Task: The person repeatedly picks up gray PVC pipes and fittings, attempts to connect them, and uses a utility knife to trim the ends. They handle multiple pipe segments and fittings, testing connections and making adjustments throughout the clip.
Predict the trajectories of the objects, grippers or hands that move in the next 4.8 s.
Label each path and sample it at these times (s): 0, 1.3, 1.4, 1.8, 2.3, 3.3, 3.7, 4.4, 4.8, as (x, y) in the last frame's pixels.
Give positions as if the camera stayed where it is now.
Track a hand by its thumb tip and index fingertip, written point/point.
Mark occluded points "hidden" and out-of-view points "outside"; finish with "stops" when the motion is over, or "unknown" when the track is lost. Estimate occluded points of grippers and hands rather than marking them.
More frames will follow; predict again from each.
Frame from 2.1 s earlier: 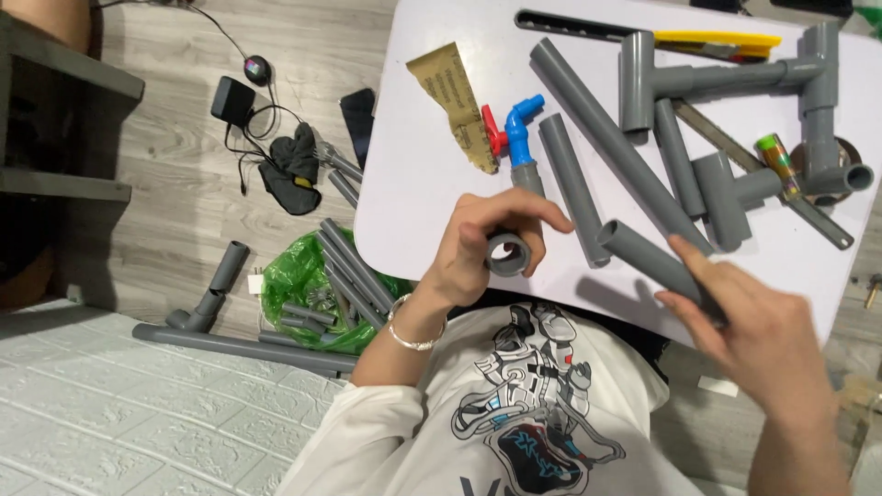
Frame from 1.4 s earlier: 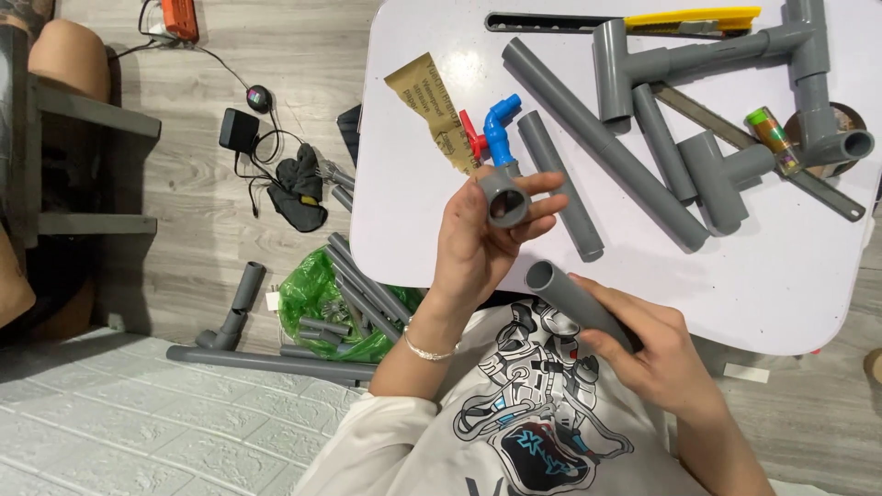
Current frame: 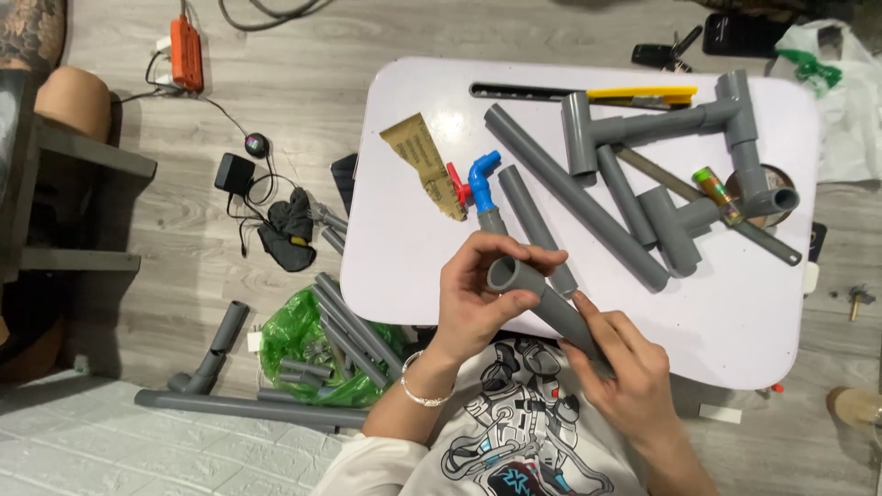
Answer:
short gray PVC coupling: (515, 278) (564, 370) (564, 373) (553, 375) (465, 386) (390, 344) (390, 279) (402, 337) (400, 283)
straight gray PVC pipe: (569, 325) hidden hidden hidden (538, 401) (498, 402) (479, 331) (480, 389) (488, 327)
left hand: (537, 302)/(520, 259) (625, 401)/(620, 342) (627, 404)/(620, 345) (622, 409)/(581, 401) (506, 437)/(476, 418) (383, 389)/(376, 371) (384, 253)/(380, 283) (411, 380)/(392, 375) (408, 255)/(414, 295)
right hand: (566, 346)/(577, 296) (551, 376)/(558, 355) (550, 376)/(555, 357) (550, 378)/(550, 375) (535, 417)/(530, 411) (535, 415)/(511, 449) (516, 368)/(521, 324) (526, 434)/(518, 451) (532, 363)/(542, 326)

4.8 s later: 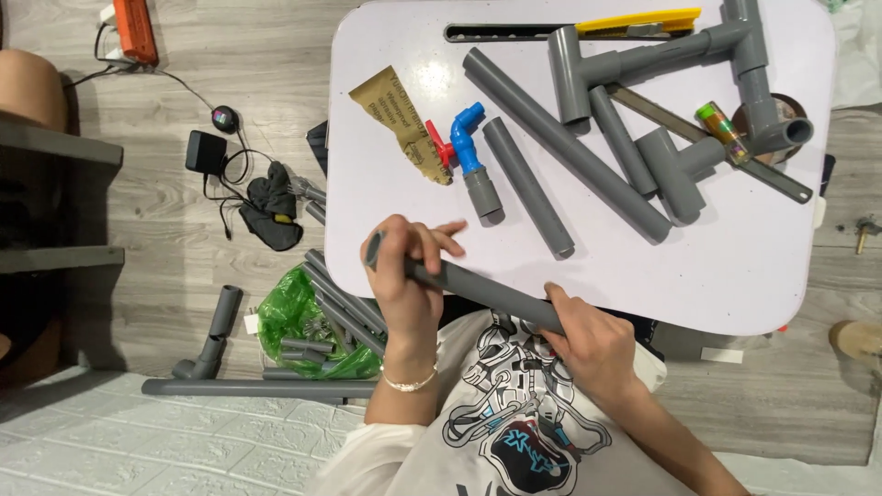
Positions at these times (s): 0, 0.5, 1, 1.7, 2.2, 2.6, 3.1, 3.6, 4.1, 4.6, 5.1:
short gray PVC coupling: (391, 258) (369, 340) (396, 251) (403, 301) (442, 262) (466, 317) (432, 352) (434, 269) (393, 246) (449, 244) (426, 231)
straight gray PVC pipe: (489, 293) (484, 382) (494, 294) (493, 355) (540, 304) (547, 371) (527, 395) (532, 313) (602, 218) (612, 246) (612, 246)
yellow utility knife: (638, 21) (638, 21) (638, 21) (638, 21) (638, 21) (638, 21) (638, 21) (638, 21) (638, 21) (638, 21) outside
left hand: (396, 227)/(408, 268) (369, 382)/(365, 370) (395, 213)/(404, 241) (422, 330)/(409, 335) (477, 244)/(477, 264) (500, 357)/(479, 355) (441, 416)/(429, 383) (469, 280)/(455, 296) (430, 232)/(417, 227) (460, 263)/(449, 222) (432, 244)/(443, 209)
right hand: (538, 324)/(546, 286) (542, 402)/(528, 433) (536, 322)/(549, 277) (540, 389)/(531, 406) (580, 319)/(587, 292) (567, 414)/(576, 405) (573, 450)/(575, 428) (559, 343)/(550, 335) (628, 274)/(654, 246) (689, 55)/(680, 17) outside

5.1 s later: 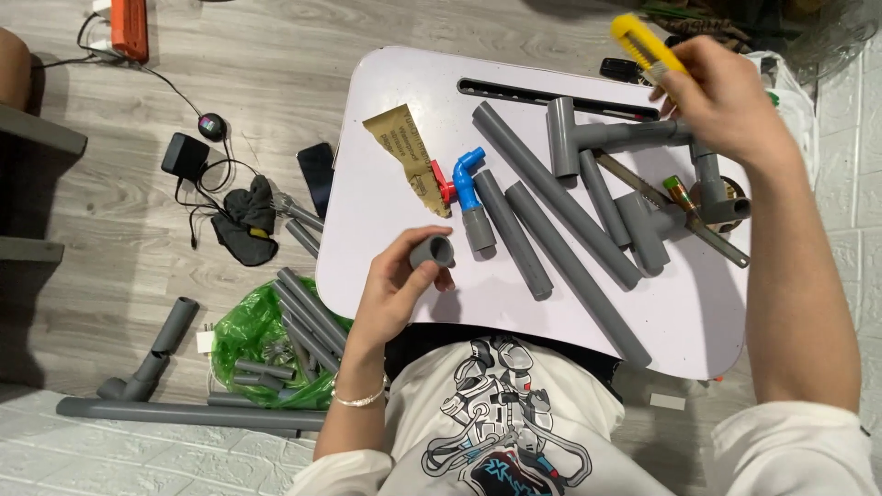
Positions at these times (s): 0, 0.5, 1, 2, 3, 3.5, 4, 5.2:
short gray PVC coupling: (433, 254) (487, 189) (628, 116) (629, 235) (595, 247) (594, 244) (635, 198) (594, 240)
yellow utility knife: (653, 54) (714, 181) (825, 186) (783, 279) (787, 286) (777, 282) (750, 269) (633, 292)
left hand: (439, 265)/(449, 234) (490, 208)/(513, 156) (620, 168)/(703, 48) (684, 281)/(692, 198) (654, 271)/(633, 232) (650, 281)/(633, 214) (620, 246)/(662, 172) (563, 189)/(605, 199)
right hand: (664, 81)/(664, 65) (696, 206)/(694, 190) (742, 223)/(734, 164) (721, 281)/(729, 209) (720, 279)/(719, 224) (707, 280)/(710, 224) (713, 287)/(716, 206) (594, 296)/(598, 219)

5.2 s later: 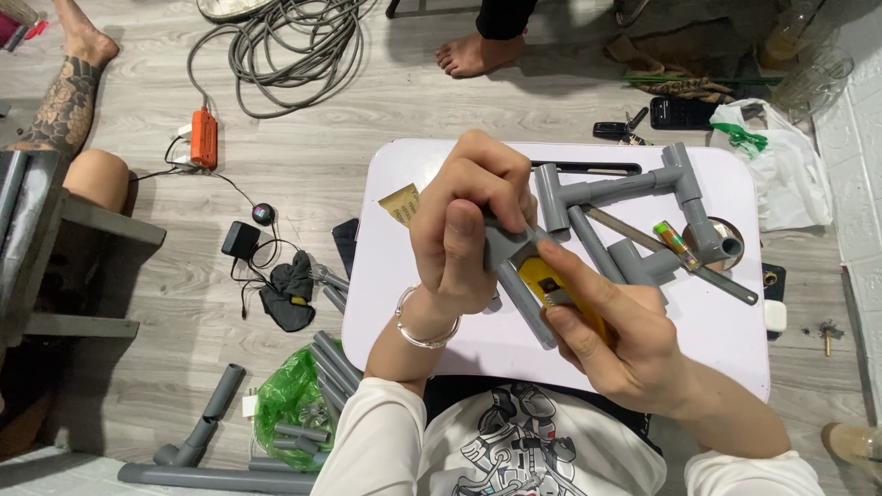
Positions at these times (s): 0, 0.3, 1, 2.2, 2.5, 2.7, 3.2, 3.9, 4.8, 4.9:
short gray PVC coupling: (502, 242) (501, 243) (504, 234) (506, 235) (503, 236) (490, 226) (493, 247) (415, 184) (362, 140) (365, 144)
yellow utility knife: (558, 292) (553, 293) (561, 293) (562, 292) (561, 291) (579, 295) (553, 291) (667, 236) (624, 120) (603, 136)
left hand: (464, 205)/(515, 220) (456, 207)/(509, 219) (460, 209)/(500, 200) (472, 202)/(511, 204) (467, 206)/(510, 201) (451, 219)/(507, 193) (438, 244)/(490, 230) (351, 173)/(425, 152) (395, 129)/(364, 102) (399, 137)/(367, 105)
right hand: (556, 316)/(546, 250) (552, 318)/(541, 250) (564, 317)/(557, 253) (559, 311)/(556, 248) (561, 308)/(563, 249) (574, 299)/(595, 245) (555, 308)/(547, 255) (685, 254)/(659, 209) (629, 145)/(612, 135) (608, 155)/(605, 143)

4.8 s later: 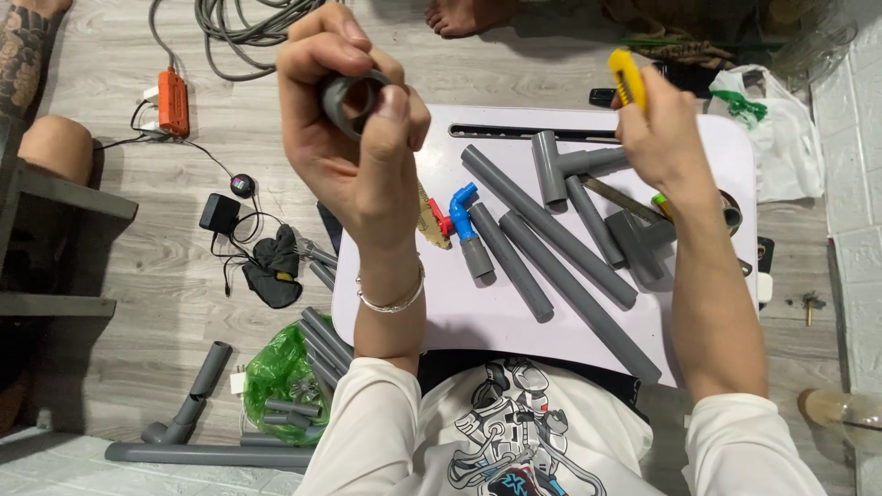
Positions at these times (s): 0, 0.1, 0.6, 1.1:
short gray PVC coupling: (357, 103) (360, 108) (339, 109) (350, 100)
yellow utility knife: (630, 85) (605, 103) (581, 136) (595, 137)
left hand: (395, 91)/(359, 58) (398, 100)/(362, 61) (375, 122)/(323, 60) (318, 106)/(322, 45)
right hand: (634, 113)/(617, 103) (610, 124)/(607, 110) (600, 146)/(590, 128) (626, 146)/(616, 123)

